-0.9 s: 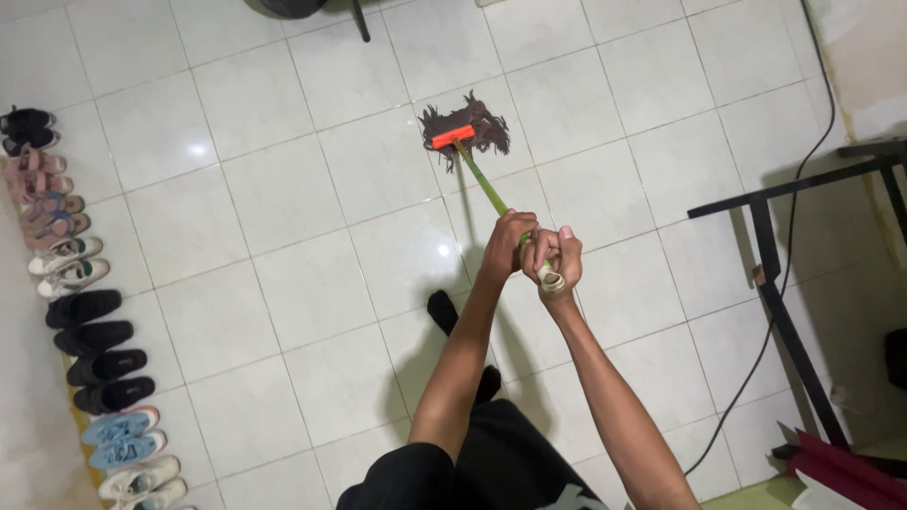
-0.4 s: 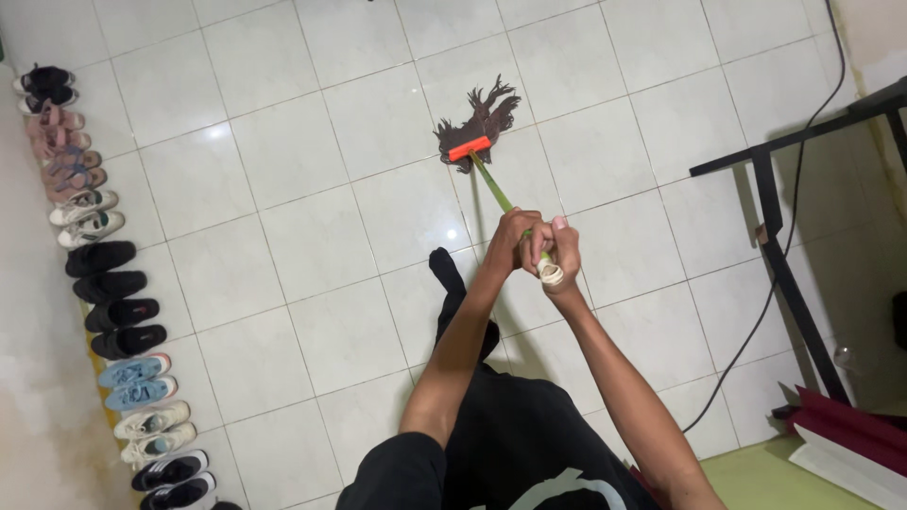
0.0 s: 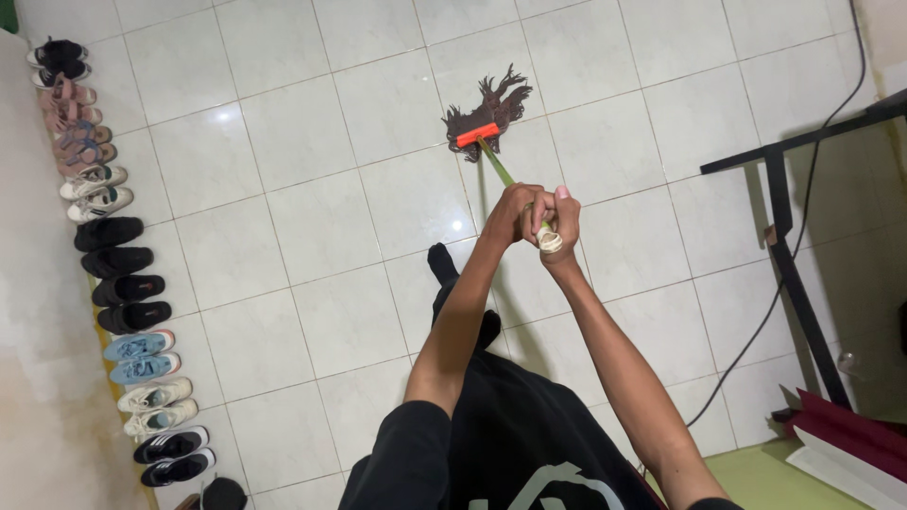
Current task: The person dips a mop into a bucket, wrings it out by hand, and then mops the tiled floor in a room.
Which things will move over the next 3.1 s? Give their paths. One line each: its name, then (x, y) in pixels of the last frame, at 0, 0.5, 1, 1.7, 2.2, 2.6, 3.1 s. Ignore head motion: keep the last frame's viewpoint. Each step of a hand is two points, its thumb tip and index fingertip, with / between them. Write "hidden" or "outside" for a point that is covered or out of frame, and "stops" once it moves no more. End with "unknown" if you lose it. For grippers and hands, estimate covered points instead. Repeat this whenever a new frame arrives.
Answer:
green-handled string mop: (500, 170) (492, 139) (512, 118) (523, 121) (527, 126) (523, 120) (516, 115)
left hand: (550, 217)/(536, 210) (539, 200)/(525, 196) (568, 177)/(552, 174) (578, 172)/(567, 174) (583, 192)/(567, 190) (586, 178)/(567, 179) (572, 177)/(559, 181)
right hand: (567, 189)/(543, 229) (563, 176)/(536, 214) (602, 156)/(567, 194) (621, 159)/(583, 196) (633, 183)/(591, 222) (629, 166)/(586, 205) (618, 172)/(577, 210)

